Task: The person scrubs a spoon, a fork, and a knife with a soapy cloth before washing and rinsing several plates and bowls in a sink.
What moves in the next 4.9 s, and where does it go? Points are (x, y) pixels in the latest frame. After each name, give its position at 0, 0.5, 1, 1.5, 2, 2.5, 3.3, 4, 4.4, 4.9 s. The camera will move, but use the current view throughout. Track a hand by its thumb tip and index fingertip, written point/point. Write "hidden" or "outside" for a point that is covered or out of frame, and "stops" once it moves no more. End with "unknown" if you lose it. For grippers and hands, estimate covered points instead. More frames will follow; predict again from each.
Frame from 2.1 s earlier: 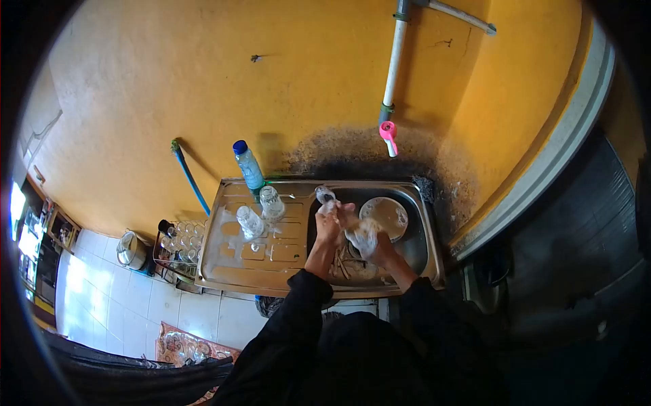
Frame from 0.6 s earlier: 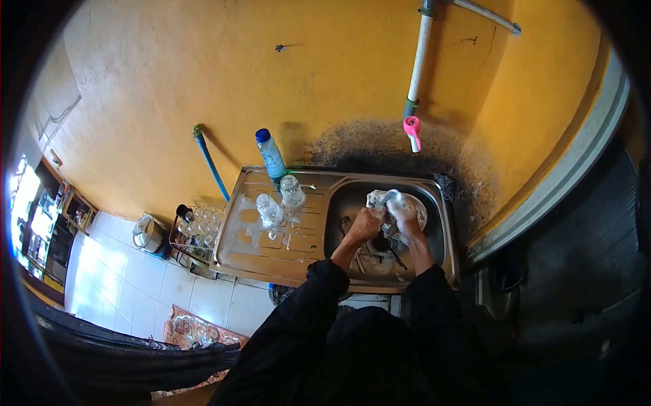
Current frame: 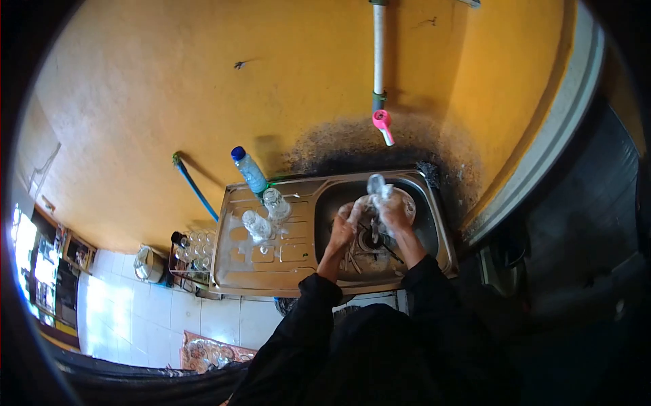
soapy white cloth: (382, 202) (371, 217) (361, 209) (372, 202) (382, 254) (389, 264) (368, 206) (366, 203) (368, 200) (372, 204)
metal spoon: (374, 195) (355, 207) (345, 209) (297, 229) (274, 249) stops
metal fork: hidden hidden hidden hidden hidden hidden (346, 227) (351, 225) (353, 215) (369, 207)
left hand: (358, 203)/(365, 206) (359, 203)/(362, 214) (349, 211)/(347, 212) (299, 241)/(301, 238) (332, 252)/(328, 241) (350, 244)/(347, 239) (342, 244)/(340, 244) (345, 234)/(343, 233) (349, 232)/(345, 230) (362, 234)/(366, 236)
right hand: (375, 196)/(374, 197) (358, 220)/(361, 216) (358, 210)/(359, 211) (371, 197)/(368, 196) (386, 258)/(383, 244) (391, 267)/(391, 257) (361, 213)/(355, 207) (364, 211)/(356, 201) (372, 196)/(367, 193) (369, 200)/(363, 196)

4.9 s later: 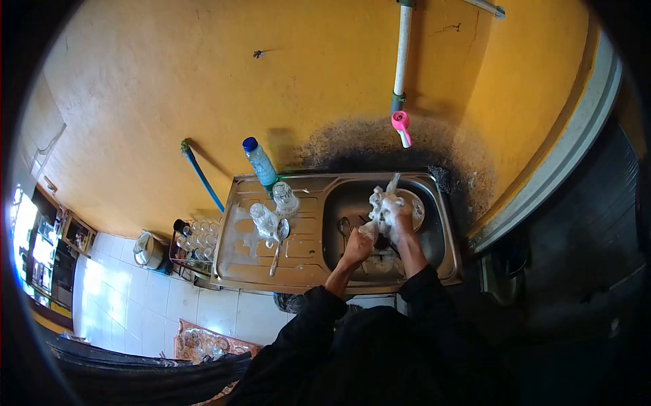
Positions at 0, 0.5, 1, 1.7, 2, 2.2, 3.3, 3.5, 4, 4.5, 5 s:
soapy white cloth: (384, 205) (374, 247) (376, 215) (373, 212) (390, 214) (395, 220) (399, 216) (392, 214) (369, 211) (373, 208) (389, 198)
metal fork: (380, 208) (362, 206) (366, 216) (362, 223) (299, 226) (275, 235) (267, 249) stops
metal fork: hidden hidden hidden hidden hidden hidden hidden (342, 232) (352, 230) (355, 225) (362, 219)
left hand: (373, 234)/(377, 237) (367, 210)/(373, 218) (366, 231)/(367, 231) (364, 230)/(363, 234) (302, 239)/(301, 236) (284, 246)/(280, 241) (358, 249)/(353, 245) (346, 243)/(340, 240) (350, 241)/(347, 244) (351, 227)/(351, 235) (356, 231)/(355, 234)
right hand: (381, 201)/(375, 196) (366, 227)/(365, 223) (378, 218)/(373, 206) (369, 206)/(367, 206) (394, 202)/(393, 202) (394, 224)/(395, 217) (408, 211)/(403, 206) (396, 209)/(394, 205) (363, 214)/(360, 209) (369, 203)/(372, 201) (387, 191)/(385, 190)

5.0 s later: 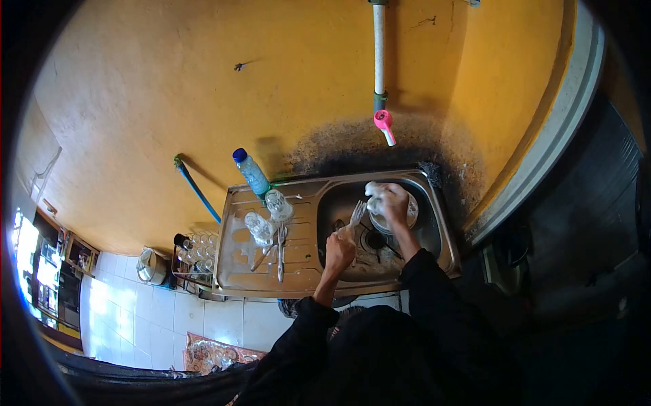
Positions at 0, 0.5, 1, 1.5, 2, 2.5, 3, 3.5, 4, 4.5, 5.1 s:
soapy white cloth: (378, 197) (363, 220) (363, 239) (363, 214) (356, 213) (384, 207) (388, 220) (394, 228) (368, 229) (374, 219) (380, 216)
metal fork: (354, 220) (367, 205) (348, 210) (355, 223) (354, 217) (297, 232) (273, 255) stops
metal spoon: hidden hidden hidden hidden hidden (352, 245) (352, 245) (351, 234) (351, 220) (356, 209) (352, 207)
left hand: (349, 232)/(348, 235) (358, 234)/(358, 236) (353, 212)/(359, 215) (354, 230)/(357, 230) (350, 233)/(353, 234) (303, 246)/(300, 247) (317, 241)/(315, 232) (350, 250)/(348, 250) (345, 224)/(348, 215) (358, 204)/(359, 209) (352, 207)/(351, 217)
right hand: (376, 191)/(374, 190) (366, 213)/(361, 208) (358, 238)/(360, 235) (360, 217)/(354, 213) (361, 213)/(356, 213) (380, 204)/(380, 199) (383, 219)/(384, 210) (397, 231)/(396, 223) (363, 230)/(365, 220) (362, 222)/(362, 214) (373, 227)/(373, 215)

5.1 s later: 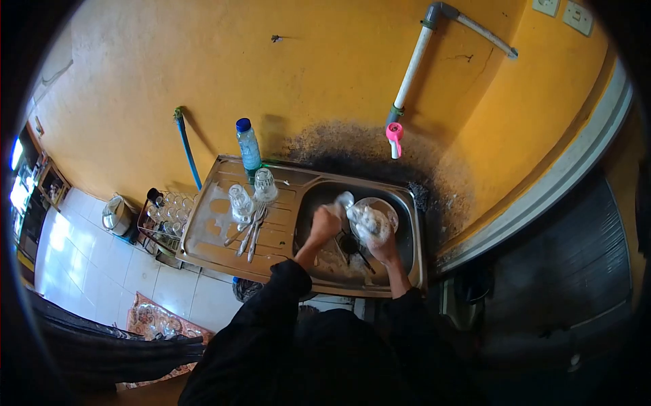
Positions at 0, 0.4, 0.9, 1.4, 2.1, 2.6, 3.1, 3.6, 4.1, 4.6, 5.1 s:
soapy white cloth: (368, 221) (363, 215) (372, 208) (369, 216) (374, 211) (353, 234) (366, 224) (384, 204) (380, 213) (352, 239) (361, 208)
metal spoon: (341, 206) (348, 224) (353, 222) (359, 220) (357, 220) (353, 205) (348, 209) (351, 214) (365, 219) (350, 212) (339, 211)
left hand: (340, 207)/(335, 216) (347, 232)/(348, 231) (348, 230)/(351, 230) (354, 233)/(357, 234) (355, 232)/(358, 232) (349, 212)/(351, 221) (341, 217)/(341, 217) (338, 230)/(342, 228) (353, 232)/(357, 232) (353, 213)/(360, 214) (341, 220)/(342, 218)
right hand: (359, 230)/(361, 218) (361, 221)/(359, 219) (371, 212)/(369, 202) (370, 211)/(368, 212) (376, 196)/(373, 195) (348, 224)/(349, 225) (361, 222)/(363, 218) (381, 198)/(384, 196) (378, 204)/(376, 198) (347, 228)/(351, 226) (355, 206)/(352, 209)

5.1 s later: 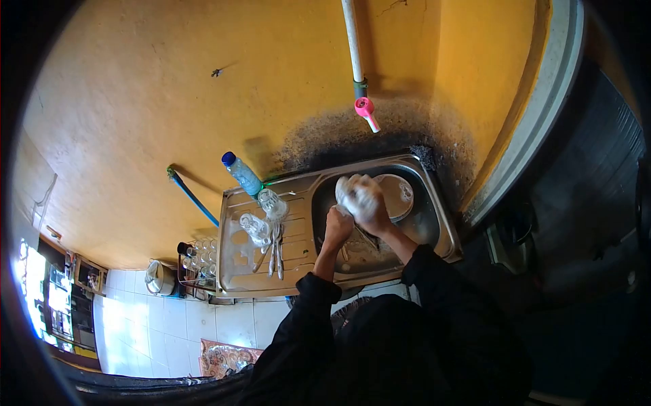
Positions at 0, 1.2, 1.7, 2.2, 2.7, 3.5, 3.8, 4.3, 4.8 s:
soapy white cloth: (355, 196) (366, 200) (395, 207) (419, 214) (390, 215) (355, 196) (348, 200) (369, 191) (371, 193)
metal spoon: (344, 203) (294, 229) (276, 247) stops
metal spoon: (337, 229) (337, 229) (337, 229) (337, 229) (337, 214) (343, 212) (345, 213) (363, 210) (362, 206)
left hand: (349, 211)/(350, 208) (293, 242)/(293, 241) (310, 231)/(306, 218) (344, 234)/(342, 232) (335, 220)/(333, 223) (340, 228)/(337, 226) (344, 225)/(342, 223) (363, 224)/(365, 226) (360, 215)/(364, 216)
right hand: (348, 196)/(347, 199) (365, 200)/(364, 194) (405, 207)/(399, 197) (438, 200)/(423, 193) (390, 195)/(384, 200) (346, 196)/(345, 189) (347, 204)/(344, 197) (362, 184)/(360, 178) (367, 186)/(362, 185)

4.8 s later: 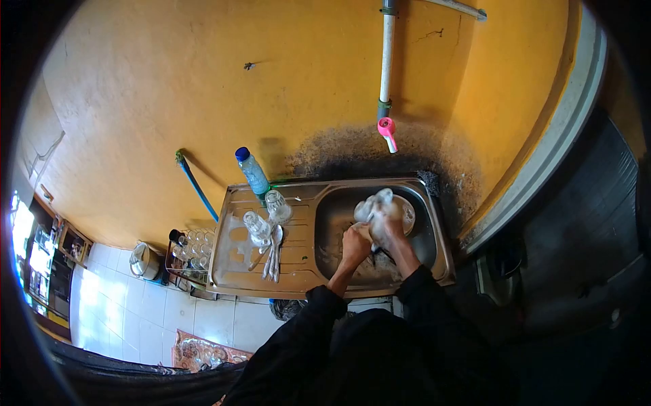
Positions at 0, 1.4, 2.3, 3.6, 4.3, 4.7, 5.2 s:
soapy white cloth: (377, 210) (372, 214) (380, 212) (421, 226) (362, 215) (361, 200) (363, 215)
metal spoon: (367, 221) (364, 209) (364, 226) (287, 241) stops
dark slim knife: (380, 250) (380, 250) (380, 250) (380, 250) (351, 225) (351, 221) (352, 227)
left hand: (365, 230)/(369, 231) (366, 217)/(370, 216) (358, 234)/(356, 233) (361, 251)/(354, 243) (344, 230)/(341, 228) (345, 234)/(346, 229) (357, 232)/(360, 231)
right hand: (375, 203)/(370, 202) (367, 212)/(366, 207) (378, 210)/(377, 204) (423, 226)/(426, 217) (361, 214)/(360, 203) (353, 206)/(352, 198) (362, 207)/(358, 202)

